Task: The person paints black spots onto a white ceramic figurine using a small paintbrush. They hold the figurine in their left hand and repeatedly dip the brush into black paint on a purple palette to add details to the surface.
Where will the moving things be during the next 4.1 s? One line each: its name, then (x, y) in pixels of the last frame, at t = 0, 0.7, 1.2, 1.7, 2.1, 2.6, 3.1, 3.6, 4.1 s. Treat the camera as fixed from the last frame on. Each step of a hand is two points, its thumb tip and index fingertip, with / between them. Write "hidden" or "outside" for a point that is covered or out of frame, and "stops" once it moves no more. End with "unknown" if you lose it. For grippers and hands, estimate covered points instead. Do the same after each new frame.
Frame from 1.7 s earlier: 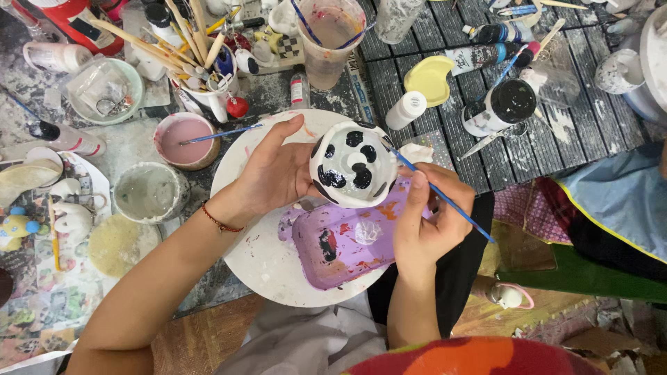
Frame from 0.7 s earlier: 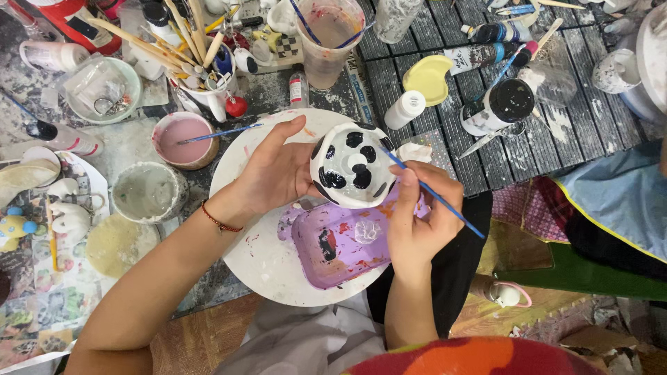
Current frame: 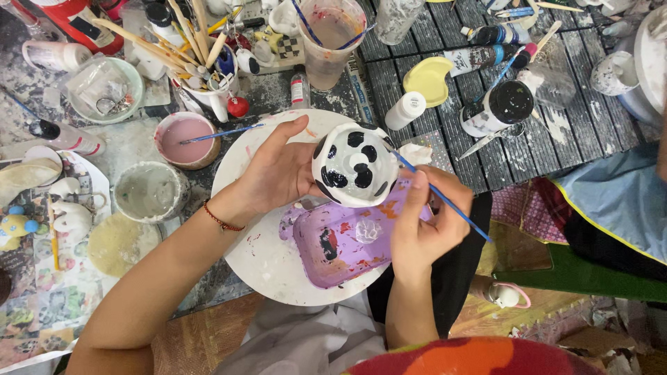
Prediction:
thin blue paintbrush: (436, 191) (428, 202) (410, 211) (414, 213) (420, 213) (430, 208) (429, 203) (429, 203) (462, 232)
left hand: (299, 118)/(352, 148) (304, 123)/(355, 155) (311, 129)/(356, 148) (310, 129)/(355, 159) (309, 131)/(353, 151) (310, 131)/(352, 164) (311, 132)/(354, 164) (310, 130)/(354, 159) (303, 124)/(351, 149)
right hand: (420, 175)/(428, 174) (408, 183)/(418, 182) (390, 191)/(400, 192) (396, 197)/(411, 197) (401, 196)/(417, 199) (412, 196)/(428, 198) (412, 192)/(425, 194) (419, 189)/(430, 195) (451, 225)/(457, 223)

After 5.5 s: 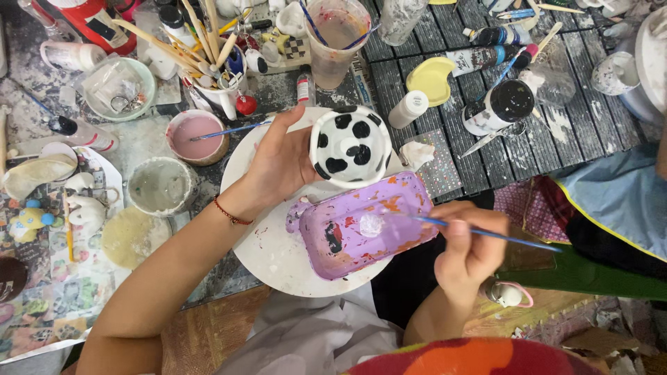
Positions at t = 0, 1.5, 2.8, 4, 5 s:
white ceramic figurine with black spots: (350, 147) (360, 170) stops
thin blue paintbrush: (474, 231) (405, 207) (413, 212) (419, 211) (441, 212)
left hand: (295, 108)/(343, 126) (313, 127)/(359, 143) (316, 126)/(362, 147) (315, 125)/(361, 146) (311, 123)/(360, 144)
right hand: (456, 219)/(464, 216) (391, 188)/(403, 195) (400, 195)/(417, 202) (402, 193)/(422, 200) (427, 188)/(444, 198)

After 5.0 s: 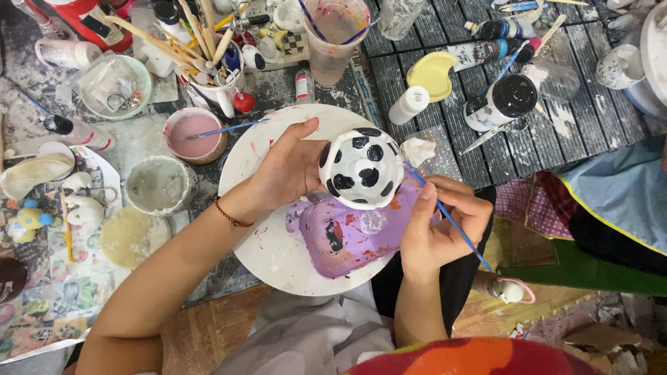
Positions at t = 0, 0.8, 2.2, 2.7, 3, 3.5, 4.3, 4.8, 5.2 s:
white ceramic figurine with black spots: (361, 168) (362, 170) (362, 173) (362, 171) (361, 171) (360, 166) (361, 156) (360, 161) (354, 156)
thin blue paintbrush: (442, 209) (449, 223) (436, 229) (431, 233) (432, 231) (490, 225) (492, 225) (491, 205) (504, 192)
right hand: (427, 186)/(444, 196) (433, 192)/(445, 206) (425, 199)/(440, 211) (419, 207)/(436, 217) (424, 208)/(438, 217) (494, 225)/(487, 203) (509, 258)/(485, 215) (481, 199)/(479, 184) (495, 192)/(487, 180)

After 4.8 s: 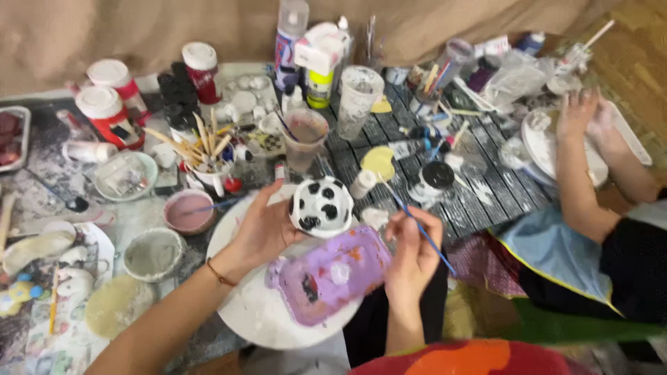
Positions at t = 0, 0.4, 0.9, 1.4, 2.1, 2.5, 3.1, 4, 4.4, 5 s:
white ceramic figurine with black spots: (320, 206) (314, 202) (310, 202) (310, 207) (302, 216) (285, 230) (270, 240) (282, 246) (292, 249) (296, 251)
thin blue paintbrush: (419, 227) (428, 217) (426, 222) (417, 220) (397, 248) (402, 253) (384, 240) (390, 254) (380, 240) (368, 248)
left hand: (277, 180)/(317, 193) (271, 181)/(312, 192) (262, 182)/(304, 188) (258, 188)/(306, 196) (252, 208)/(299, 205) (217, 235)/(281, 221) (204, 243)/(269, 229) (227, 267)/(274, 240) (237, 273)/(277, 244) (241, 275)/(281, 246)
right hand: (410, 223)/(409, 213) (421, 218)/(415, 210) (416, 218)/(414, 214) (422, 225)/(420, 219) (399, 249)/(394, 245) (403, 255)/(400, 250) (376, 238)/(380, 236) (376, 246)/(380, 246) (372, 236)/(374, 232) (350, 246)/(358, 239)

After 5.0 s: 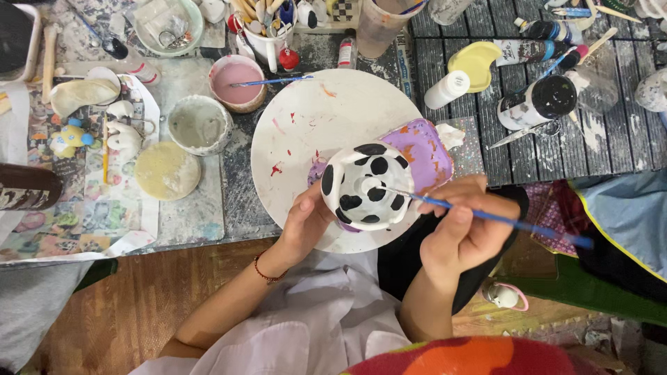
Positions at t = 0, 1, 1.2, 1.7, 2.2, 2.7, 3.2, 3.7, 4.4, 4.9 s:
thin blue paintbrush: (482, 215) (404, 260) (400, 262) (408, 251) (443, 238) (405, 221) (416, 217) (401, 218) (421, 263) (407, 257)
right hand: (461, 207)/(466, 199) (370, 231)/(379, 231) (374, 227)/(384, 231) (378, 232)/(388, 230) (415, 212)/(428, 217) (378, 195)/(391, 203) (384, 189)/(397, 200) (369, 192)/(381, 204) (396, 241)/(399, 244) (387, 228)/(394, 236)

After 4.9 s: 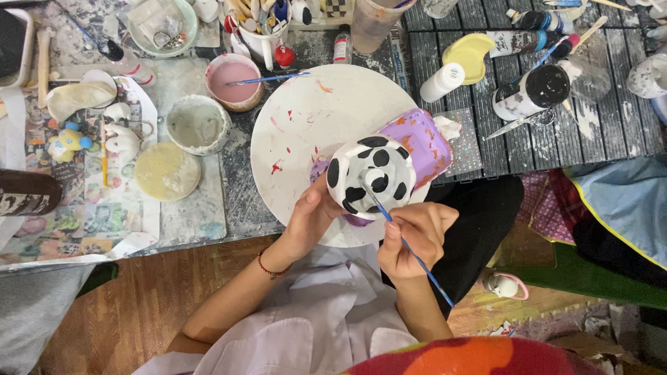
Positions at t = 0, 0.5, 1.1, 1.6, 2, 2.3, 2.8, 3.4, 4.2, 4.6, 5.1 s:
white ceramic figurine with black spots: (371, 177) (370, 176) (371, 177) (370, 180) (370, 183) (372, 180) (355, 168) (339, 161) (353, 171) stops
thin blue paintbrush: (409, 246) (421, 246) (429, 247) (461, 258) (514, 231) (508, 236) (498, 215) (447, 196) (429, 213) (426, 208) (433, 217)
left hand: (312, 192)/(351, 165) (312, 190)/(351, 163) (312, 190)/(351, 165) (307, 190)/(349, 165) (312, 194)/(351, 166) (315, 196)/(350, 166) (289, 179)/(334, 155) (276, 181)/(317, 147) (290, 187)/(329, 162) (293, 189)/(333, 164) (296, 192)/(335, 166)
right hand: (388, 217)/(395, 225) (402, 221)/(401, 229) (410, 229)/(411, 230) (458, 252)/(466, 248) (527, 229)/(519, 226) (501, 227)/(503, 222) (481, 197)/(490, 203) (439, 188)/(440, 190) (403, 191)/(414, 198) stops

